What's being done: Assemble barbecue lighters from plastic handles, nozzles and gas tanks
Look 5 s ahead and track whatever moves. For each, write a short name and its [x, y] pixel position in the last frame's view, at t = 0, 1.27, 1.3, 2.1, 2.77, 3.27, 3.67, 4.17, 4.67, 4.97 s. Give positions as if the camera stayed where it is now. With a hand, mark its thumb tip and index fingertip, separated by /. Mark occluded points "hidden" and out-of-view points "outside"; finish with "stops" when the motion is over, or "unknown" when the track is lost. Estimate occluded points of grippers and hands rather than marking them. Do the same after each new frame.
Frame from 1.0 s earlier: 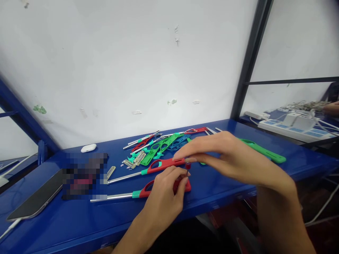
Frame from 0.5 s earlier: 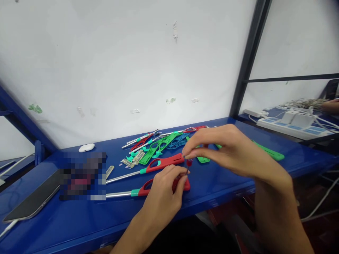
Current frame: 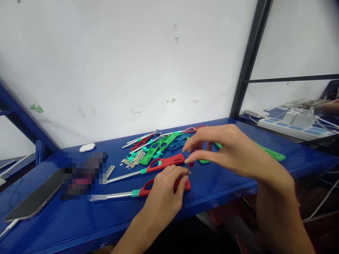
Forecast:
red barbecue lighter: [147, 189] [147, 188] [147, 189] [145, 187] [161, 177] [157, 160] [241, 116] [234, 135] stops
screwdriver with purple and red handle: [191, 163] [190, 163] [191, 162] [198, 148] [201, 154] hidden hidden hidden [277, 144] [260, 139]
left hand: [185, 176]/[191, 176] [185, 177]/[191, 176] [185, 177]/[191, 176] [182, 184]/[190, 174] [159, 179]/[179, 173] [162, 165]/[169, 148] [153, 164]/[158, 161] [145, 172]/[148, 171] [130, 165]/[136, 165] [126, 167]/[130, 169]
right hand: [187, 157]/[187, 158] [188, 154]/[178, 159] [189, 155]/[179, 161] [196, 132]/[190, 132] [192, 131]/[183, 135] [175, 152]/[177, 161] [256, 116]/[261, 125] [241, 135]/[249, 141] [249, 121]/[243, 125] [239, 115]/[228, 118]

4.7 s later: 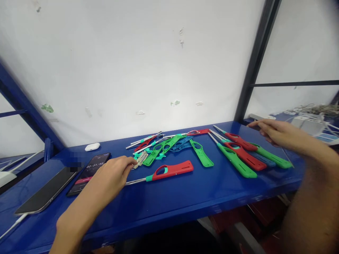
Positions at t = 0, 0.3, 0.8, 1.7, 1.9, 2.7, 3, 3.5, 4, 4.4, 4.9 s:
screwdriver with purple and red handle: [283, 150] [265, 144] [234, 145] [194, 146] [193, 145] [193, 146] [193, 147] [196, 149] [200, 137] [195, 140] [195, 141]
left hand: [133, 165]/[139, 166] [129, 167]/[133, 169] [132, 164]/[132, 171] [175, 169]/[176, 175] [175, 170]/[177, 176] [176, 171]/[178, 176] [177, 170]/[179, 175] [182, 173]/[182, 177] [192, 158]/[191, 161] [191, 160]/[190, 163] [190, 161]/[189, 164]
right hand: [255, 126]/[248, 129] [244, 120]/[233, 122] [215, 135]/[208, 122] [190, 128]/[194, 144] [188, 128]/[193, 143] [189, 130]/[193, 143] [182, 139]/[191, 145] [184, 141]/[191, 145] [191, 129]/[195, 135] [186, 133]/[189, 141] [186, 136]/[189, 143]

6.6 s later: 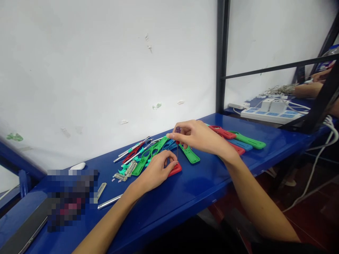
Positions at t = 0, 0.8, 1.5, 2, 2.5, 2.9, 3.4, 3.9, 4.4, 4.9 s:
screwdriver with purple and red handle: [178, 142] [177, 147] [173, 149] [173, 149] [173, 148] [172, 148] [172, 148] [172, 148] [174, 148] [175, 149]
left hand: [177, 161]/[178, 164] [178, 171]/[178, 165] [179, 160]/[179, 165] [178, 160]/[179, 163] [178, 160]/[180, 163] [178, 160]/[180, 166] [178, 160]/[180, 166] [177, 161]/[180, 165] stops
right hand: [167, 136]/[177, 141] [167, 143]/[176, 146] [161, 142]/[161, 140] [162, 144]/[165, 145] [163, 141]/[169, 142] [167, 140]/[166, 143] [167, 138]/[165, 140] [168, 138]/[166, 139] [169, 138]/[164, 142] [172, 140]/[165, 143]

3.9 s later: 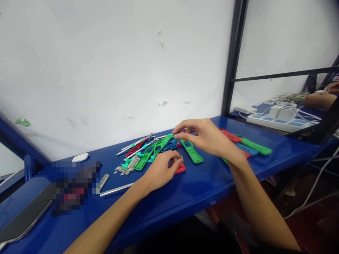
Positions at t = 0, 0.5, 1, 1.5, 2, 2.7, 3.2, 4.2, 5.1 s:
right hand: [176, 135]/[173, 136] [177, 135]/[171, 138] [180, 137]/[172, 140] [179, 137]/[170, 140] [181, 138]/[170, 140] [180, 140]/[173, 143] [177, 143]/[166, 145] [178, 143]/[178, 142] [177, 143]/[170, 140]

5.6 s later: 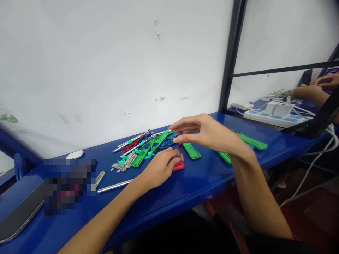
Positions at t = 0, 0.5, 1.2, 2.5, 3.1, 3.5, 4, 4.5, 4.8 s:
red barbecue lighter: [152, 174] [152, 173] [152, 173] [153, 176] [138, 178] [143, 180] [145, 177] [151, 181] [152, 182]
screwdriver with purple and red handle: [180, 145] [180, 143] [181, 143] [181, 140] [165, 163] stops
left hand: [180, 156]/[182, 164] [181, 156]/[183, 163] [181, 157]/[184, 164] [172, 179]/[173, 158] [139, 183]/[147, 166] [139, 184]/[147, 176] [137, 177]/[145, 177] [136, 174]/[146, 173] [136, 177]/[148, 171]
right hand: [173, 140]/[172, 134] [170, 135]/[175, 135] [172, 133]/[178, 134] [177, 134]/[175, 135] [168, 191]/[156, 168] [161, 190]/[145, 177] [162, 187]/[148, 173] [163, 181]/[153, 170] [162, 185]/[155, 170]

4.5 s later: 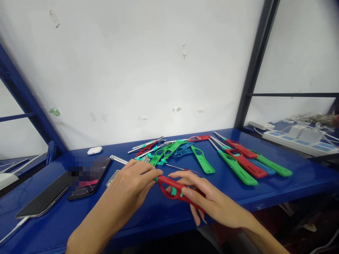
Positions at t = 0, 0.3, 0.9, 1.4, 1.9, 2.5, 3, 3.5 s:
red barbecue lighter: [167, 186] [169, 187] [173, 189] [172, 191] [172, 193] [173, 192] [171, 189] [175, 181]
left hand: [154, 177]/[163, 178] [153, 179]/[165, 176] [155, 178]/[168, 179] [158, 182]/[167, 182] [158, 188]/[170, 189] [157, 186]/[171, 187] [151, 182]/[168, 181] [164, 176]/[172, 174]
right hand: [181, 188]/[169, 176] [180, 192]/[171, 176] [180, 198]/[171, 179] [179, 204]/[168, 181] [180, 202]/[170, 183] [182, 201]/[171, 181] [183, 202]/[171, 182] [189, 193]/[177, 168]

